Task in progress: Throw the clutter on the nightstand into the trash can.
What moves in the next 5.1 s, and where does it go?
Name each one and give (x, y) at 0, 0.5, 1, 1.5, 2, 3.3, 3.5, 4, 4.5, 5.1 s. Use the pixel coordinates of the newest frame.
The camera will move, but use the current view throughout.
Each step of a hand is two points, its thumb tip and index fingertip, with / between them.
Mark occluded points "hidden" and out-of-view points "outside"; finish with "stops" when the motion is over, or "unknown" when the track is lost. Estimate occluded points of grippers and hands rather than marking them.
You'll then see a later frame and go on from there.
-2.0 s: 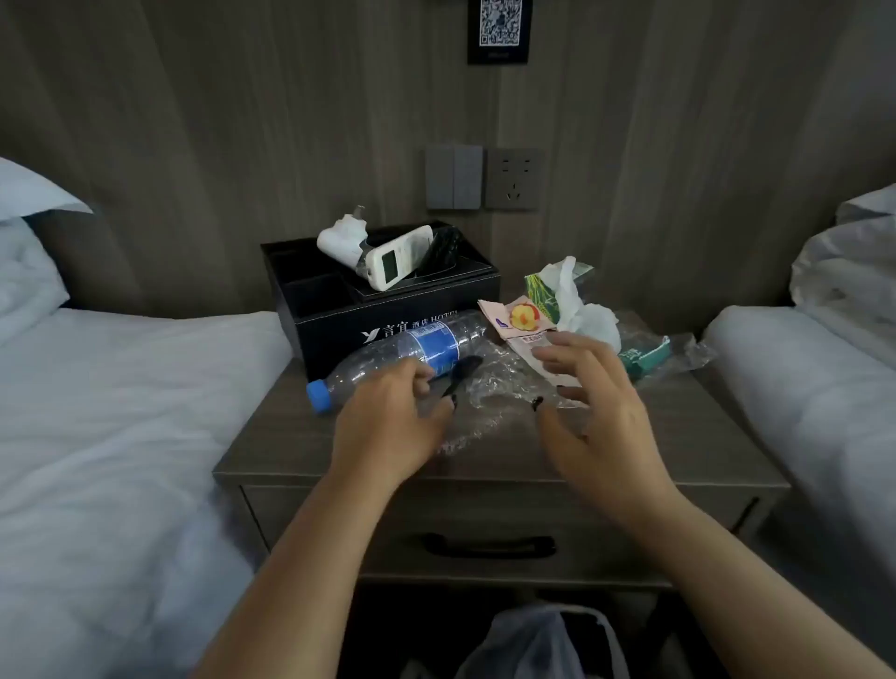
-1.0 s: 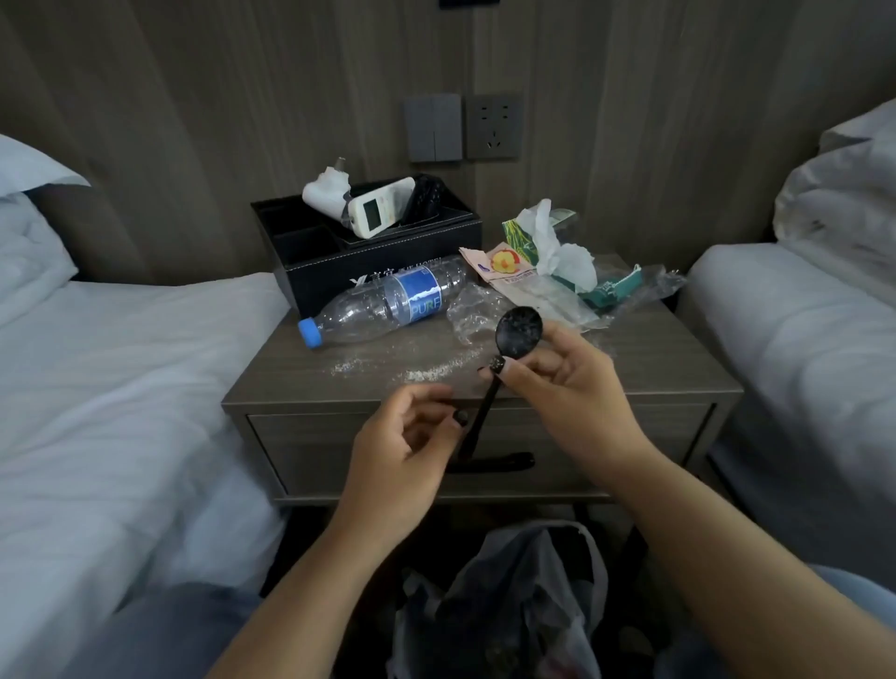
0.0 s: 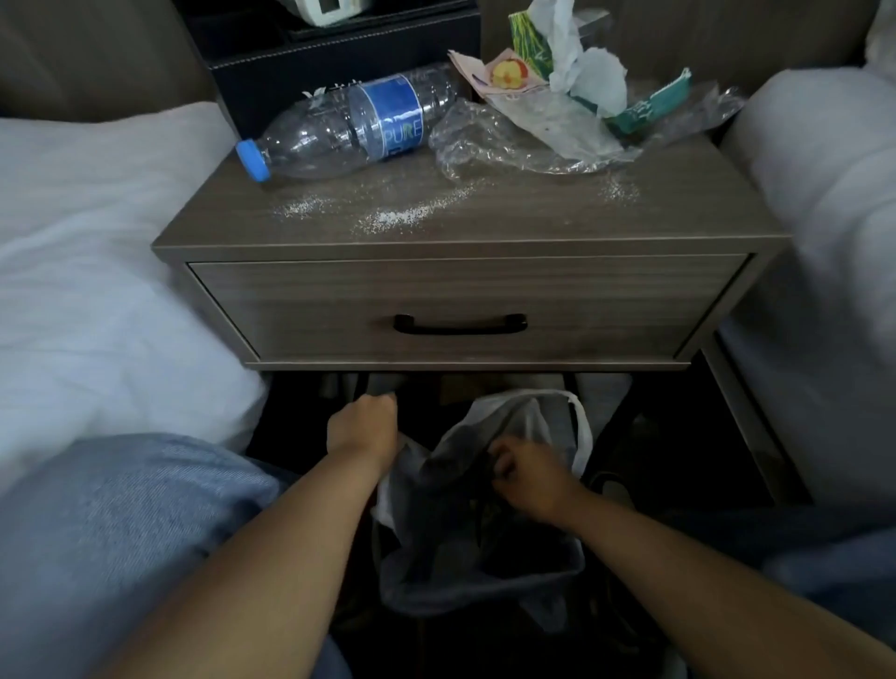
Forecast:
green snack wrapper: (630, 115) (630, 115) (630, 115) (630, 115) (655, 74) (533, 129) (554, 133) (544, 132) (546, 164) (471, 227)
translucent white trash bag: (479, 511) (481, 511) (469, 509) (483, 459) stops
left hand: (385, 420)/(389, 405) (415, 441)/(413, 433) (443, 393)/(440, 383) (523, 124)/(547, 104) (653, 99)/(638, 99) (433, 164)/(443, 119) (453, 164)/(476, 140) (501, 150)/(499, 124) (490, 177)/(514, 157) (465, 195)/(454, 139)
right hand: (500, 477)/(489, 458) (535, 439)/(535, 408) (528, 453)/(534, 430) (637, 172)/(620, 147) (734, 128)/(739, 96) (545, 168)/(555, 58) (550, 179)/(599, 51) (587, 119)/(599, 58) (571, 144)/(576, 85) (523, 170)/(514, 115)

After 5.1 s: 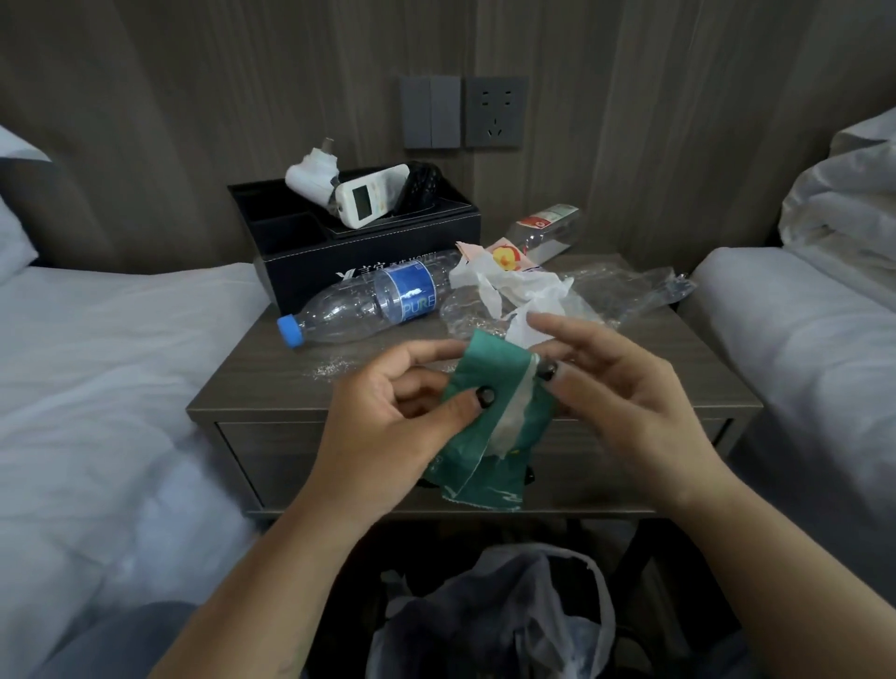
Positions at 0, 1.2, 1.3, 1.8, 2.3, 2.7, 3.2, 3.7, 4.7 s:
green snack wrapper: (493, 417) (485, 435) (481, 435) (496, 409) (506, 456) (505, 558) (481, 653) hidden hidden
white tissue: (525, 297) (525, 297) (525, 297) (525, 297) (525, 297) (525, 297) (525, 297) (525, 297) (535, 314)
translucent white trash bag: (490, 619) (490, 619) (490, 619) (490, 619) (490, 619) (490, 619) outside outside (485, 657)
left hand: (491, 399)/(479, 347) (472, 367)/(493, 386) (471, 378)/(482, 374) (476, 379)/(479, 384) (488, 451)/(485, 432) (487, 537)/(476, 520) (468, 636)/(473, 622) (464, 658)/(441, 618) (530, 335)/(530, 308)
right hand: (536, 376)/(526, 331) (527, 390)/(513, 386) (523, 398)/(507, 392) (535, 400)/(520, 377) (537, 465)/(528, 437) (535, 594)/(525, 551) (543, 660)/(526, 646) (532, 607)/(514, 595) (614, 333)/(593, 318)

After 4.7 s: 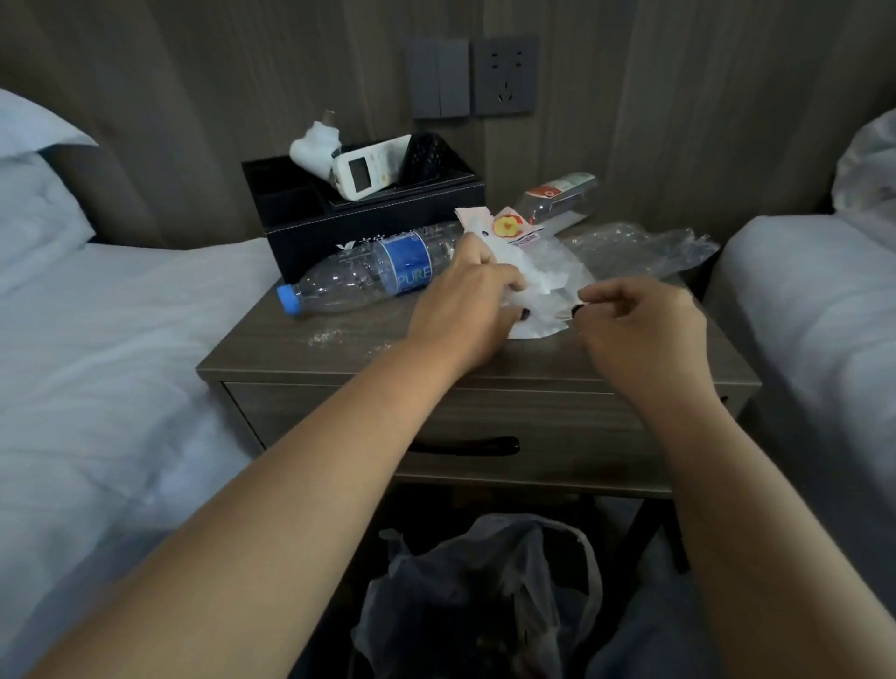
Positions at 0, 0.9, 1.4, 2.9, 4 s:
white tissue: (532, 287) (396, 355) (389, 364) (439, 444) (448, 626)
left hand: (518, 307)/(520, 279) (393, 334)/(375, 309) (365, 338)/(388, 326) (453, 459)/(452, 421) (493, 476)/(498, 469)
right hand: (597, 303)/(578, 289) (416, 333)/(407, 305) (401, 336)/(414, 298) (490, 463)/(456, 439) (504, 346)/(490, 344)

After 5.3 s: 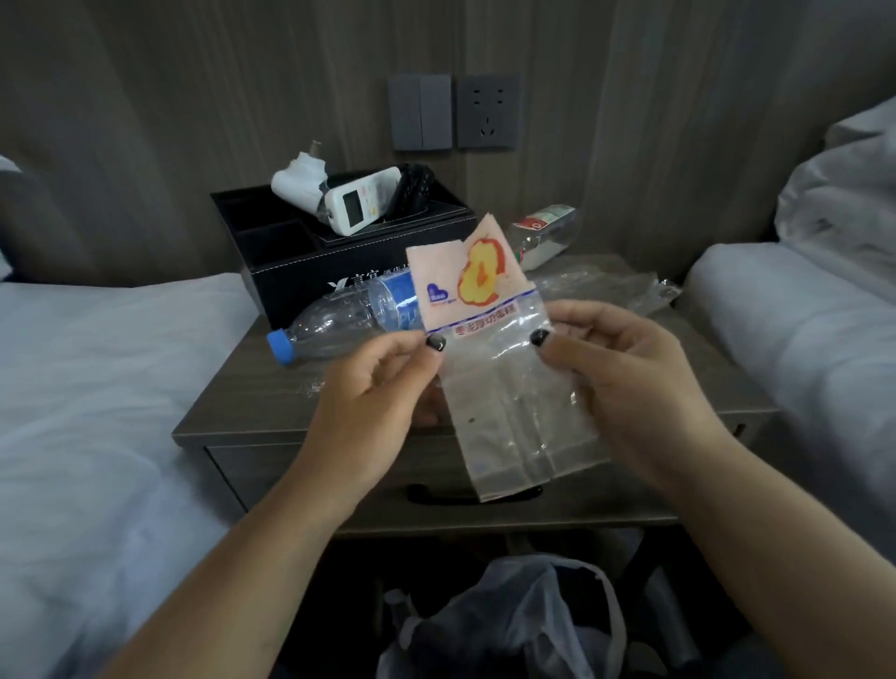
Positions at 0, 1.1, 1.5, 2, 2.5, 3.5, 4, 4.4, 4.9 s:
pink and clear snack wrapper: (504, 357) (511, 443) (507, 443) (503, 446) (500, 450) (498, 442) (509, 432) (524, 433) (511, 401)
left hand: (437, 348)/(450, 340) (476, 375)/(491, 380) (487, 394)/(473, 350) (482, 365)/(510, 385) (481, 386)/(482, 366) (488, 393)/(483, 383) (490, 399)/(485, 392) (502, 394)/(522, 408) (499, 407)/(496, 397)
right hand: (535, 346)/(533, 319) (578, 393)/(534, 404) (553, 400)/(533, 382) (548, 393)/(526, 364) (536, 401)/(514, 393) (526, 418)/(514, 397) (530, 414)/(519, 386) (529, 413)/(526, 383) (550, 415)/(520, 400)

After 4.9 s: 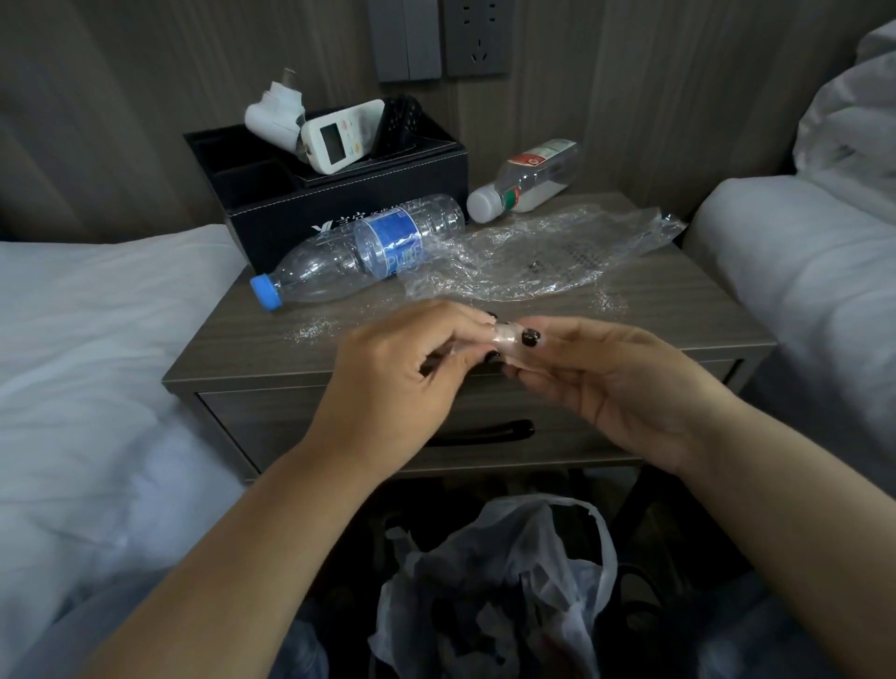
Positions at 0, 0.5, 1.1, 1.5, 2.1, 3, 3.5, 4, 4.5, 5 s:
pink and clear snack wrapper: (501, 340) (495, 426) (509, 615) hidden hidden hidden hidden hidden hidden hidden
clear plastic bag: (542, 252) (542, 252) (542, 252) (542, 252) (542, 252) (634, 214) (581, 200) (544, 225) (537, 170) (525, 228)
translucent white trash bag: (490, 591) (490, 591) (512, 653) (520, 648) (497, 539) stops
left hand: (486, 344)/(483, 333) (490, 448)/(492, 431) (490, 635)/(467, 617) (490, 628)/(447, 589) (492, 304)/(517, 265) (469, 278)/(473, 255) (383, 273)/(382, 260) (410, 278)/(407, 263) (411, 178)/(398, 164) (479, 246)/(482, 237)
right hand: (538, 350)/(509, 337) (523, 428)/(507, 403) (574, 591)/(538, 533) (567, 583)/(538, 546) (595, 333)/(573, 314) (583, 261)/(618, 202) (525, 279)/(555, 191) (532, 278)/(527, 278) (472, 245)/(472, 29) (571, 206)/(544, 161)

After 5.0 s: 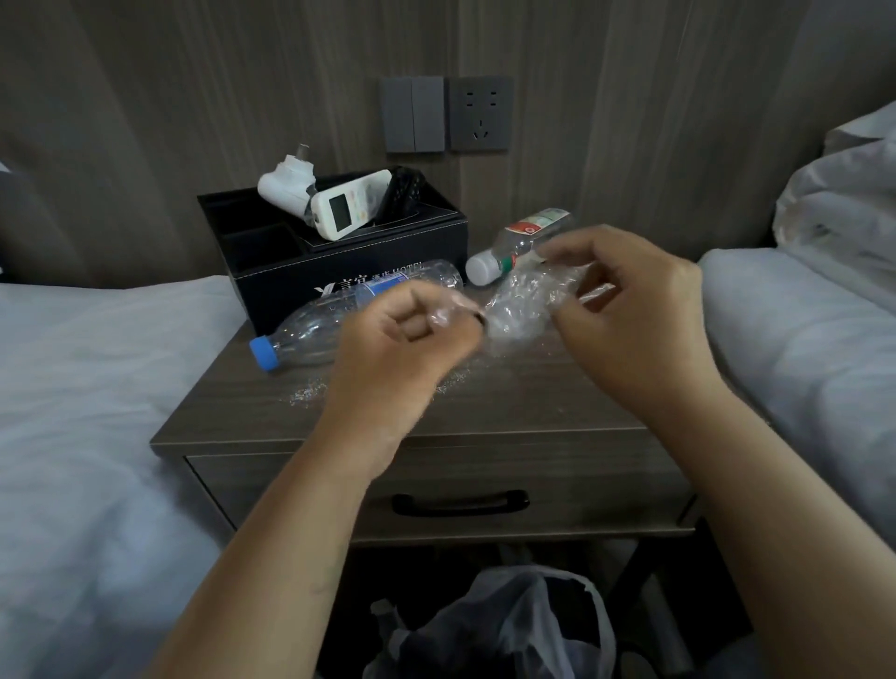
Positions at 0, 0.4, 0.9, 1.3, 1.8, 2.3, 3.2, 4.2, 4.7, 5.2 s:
clear plastic bag: (521, 301) (477, 293) (471, 315) (449, 294) (472, 339) (468, 330) (495, 346) (506, 661) outside hidden
translucent white trash bag: (490, 630) (490, 630) (490, 630) (490, 630) (490, 630) (490, 630) (490, 630) outside outside outside
left hand: (477, 326)/(480, 319) (437, 300)/(434, 297) (431, 299)/(430, 282) (440, 316)/(446, 303) (444, 324)/(453, 304) (455, 329)/(479, 324) (492, 347)/(493, 338) outside (474, 582)/(468, 555) (313, 364)/(257, 333)
right hand: (565, 290)/(540, 248) (506, 308)/(483, 256) (475, 343)/(446, 295) (461, 351)/(468, 268) (492, 340)/(484, 290) (499, 340)/(477, 308) (502, 365)/(511, 336) (557, 663)/(543, 641) (523, 580)/(515, 551) (500, 429)/(476, 406)

